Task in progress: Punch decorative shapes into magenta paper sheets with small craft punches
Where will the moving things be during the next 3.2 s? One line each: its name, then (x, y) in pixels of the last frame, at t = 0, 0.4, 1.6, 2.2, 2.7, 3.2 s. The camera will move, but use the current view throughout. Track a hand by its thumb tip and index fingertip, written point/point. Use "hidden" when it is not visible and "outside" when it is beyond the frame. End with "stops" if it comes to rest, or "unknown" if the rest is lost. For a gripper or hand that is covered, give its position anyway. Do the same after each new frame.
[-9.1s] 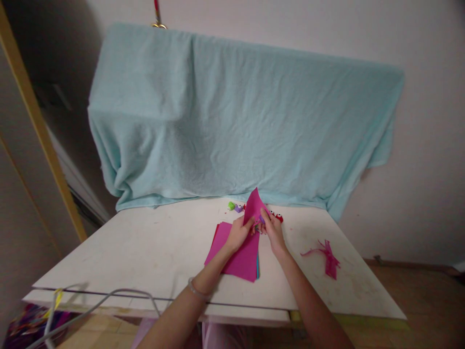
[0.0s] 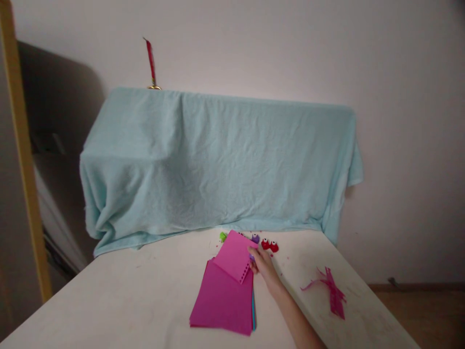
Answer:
small magenta paper sheet: (235, 256) (235, 256) (234, 255) (244, 232) (240, 232) (237, 232)
small purple craft punch: (252, 258) (252, 258) (252, 258) (260, 247) (259, 246) (256, 248)
right hand: (249, 248)/(250, 257) (249, 248)/(250, 257) (249, 247)/(252, 257) (262, 238)/(258, 250) (263, 237)/(257, 251) (258, 239)/(254, 250)

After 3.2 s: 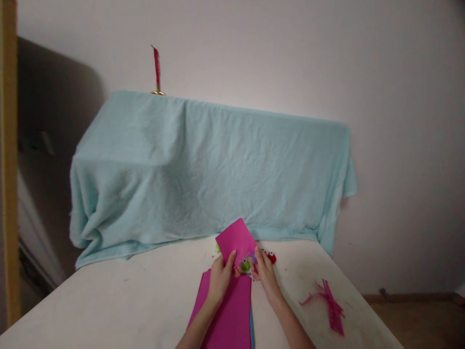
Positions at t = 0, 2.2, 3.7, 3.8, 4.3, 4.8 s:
small magenta paper sheet: (235, 241) (236, 243) (242, 248) stops

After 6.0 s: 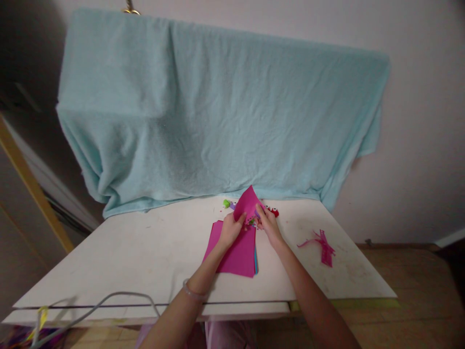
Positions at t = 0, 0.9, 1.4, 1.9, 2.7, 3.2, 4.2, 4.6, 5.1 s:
left hand: (246, 214)/(247, 223) (248, 215)/(248, 223) (244, 212)/(244, 220) (240, 211)/(239, 218) (241, 211)/(242, 217) (238, 212)/(236, 206) (248, 214)/(247, 209) stops
right hand: (258, 207)/(256, 214) (258, 207)/(256, 212) (263, 204)/(260, 217) (269, 202)/(262, 208) (267, 203)/(259, 204) (266, 204)/(260, 202) (266, 204)/(260, 202) (265, 205)/(257, 203) (263, 205)/(256, 204)

